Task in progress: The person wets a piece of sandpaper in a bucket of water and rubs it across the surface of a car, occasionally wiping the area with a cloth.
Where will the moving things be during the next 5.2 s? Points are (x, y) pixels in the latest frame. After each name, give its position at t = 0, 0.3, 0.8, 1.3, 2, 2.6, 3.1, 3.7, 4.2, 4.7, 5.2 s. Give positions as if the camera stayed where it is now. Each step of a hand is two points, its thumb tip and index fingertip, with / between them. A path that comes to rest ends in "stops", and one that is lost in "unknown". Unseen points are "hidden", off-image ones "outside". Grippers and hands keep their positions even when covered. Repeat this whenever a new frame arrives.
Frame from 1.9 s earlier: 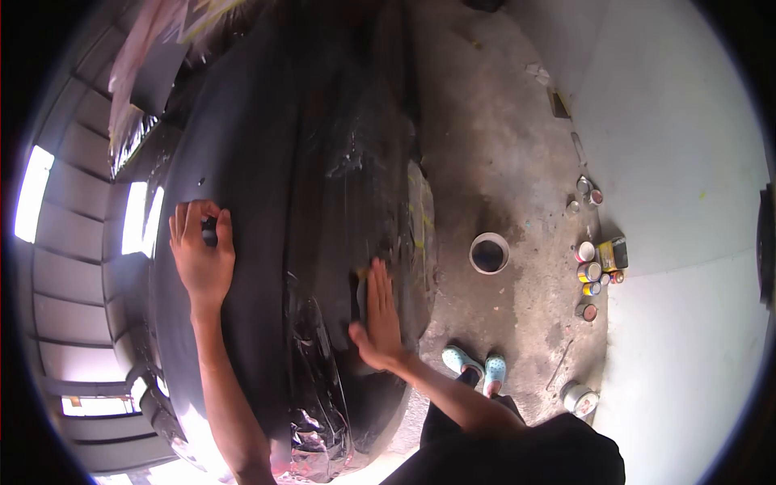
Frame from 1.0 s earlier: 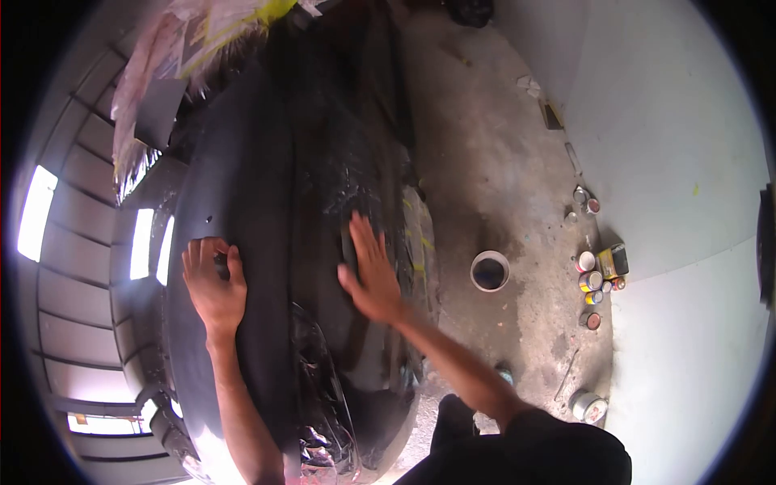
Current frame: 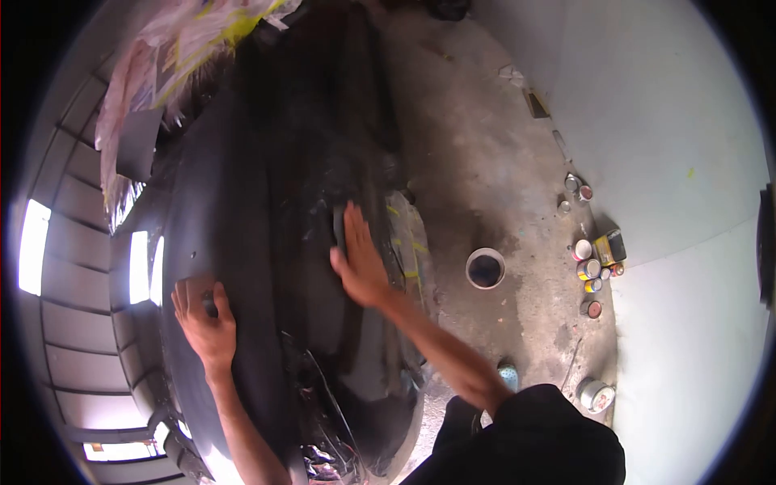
dark sandpaper pad: (341, 228) (348, 223) (353, 214) (361, 227) (369, 229) (376, 270) (382, 309) (375, 270) (384, 293) stops
left hand: (215, 284)/(208, 285) (213, 286)/(208, 288) (210, 278)/(188, 259) (195, 210)/(192, 212) (194, 212)/(190, 213) (194, 213)/(191, 214) (195, 216)/(192, 217) (193, 211)/(180, 205) (193, 205)/(179, 199) (197, 210)/(184, 206) (198, 214)/(190, 217)
right hand: (329, 253)/(351, 210) (339, 239)/(358, 202) (339, 245)/(363, 207) (349, 243)/(371, 208) (360, 243)/(379, 210) (366, 283)/(383, 243) (371, 327)/(390, 284) (363, 290)/(384, 246) (373, 313)/(393, 272) (368, 314)/(389, 270) (365, 318)/(390, 275)

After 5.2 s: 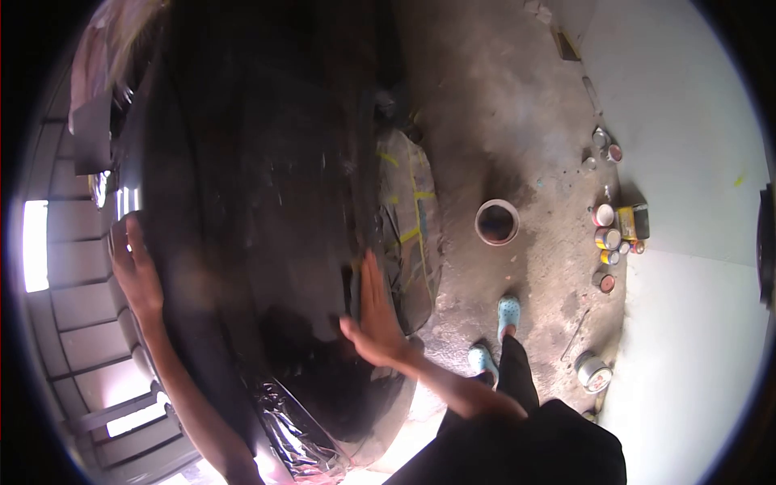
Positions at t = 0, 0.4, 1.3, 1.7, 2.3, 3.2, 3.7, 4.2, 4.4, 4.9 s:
dark sandpaper pad: (355, 291) (346, 271) (346, 330) (348, 343) (346, 343) (281, 220) (301, 281) (317, 319) (294, 235) (312, 332)
right hand: (335, 320)/(370, 259) (328, 308)/(362, 244) (328, 359)/(353, 298) (328, 377)/(356, 316) (329, 383)/(351, 325) (267, 279)/(294, 197) (282, 334)/(306, 254) (302, 351)/(321, 283) (280, 289)/(304, 210) (286, 363)/(319, 285)

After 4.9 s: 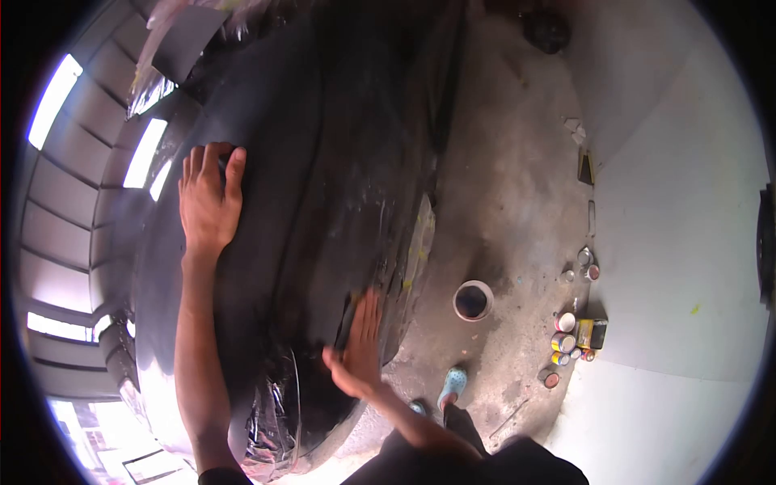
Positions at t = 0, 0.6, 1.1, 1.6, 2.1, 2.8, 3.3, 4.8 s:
dark sandpaper pad: (348, 325) (338, 237) (333, 250) (311, 329) (309, 306) (339, 318) (328, 288) (305, 320)
right hand: (312, 343)/(367, 291) (304, 282)/(353, 221) (301, 282)/(348, 222) (280, 357)/(322, 298) (286, 335)/(325, 271) (312, 328)/(356, 280) (308, 301)/(345, 249) (280, 349)/(319, 289)

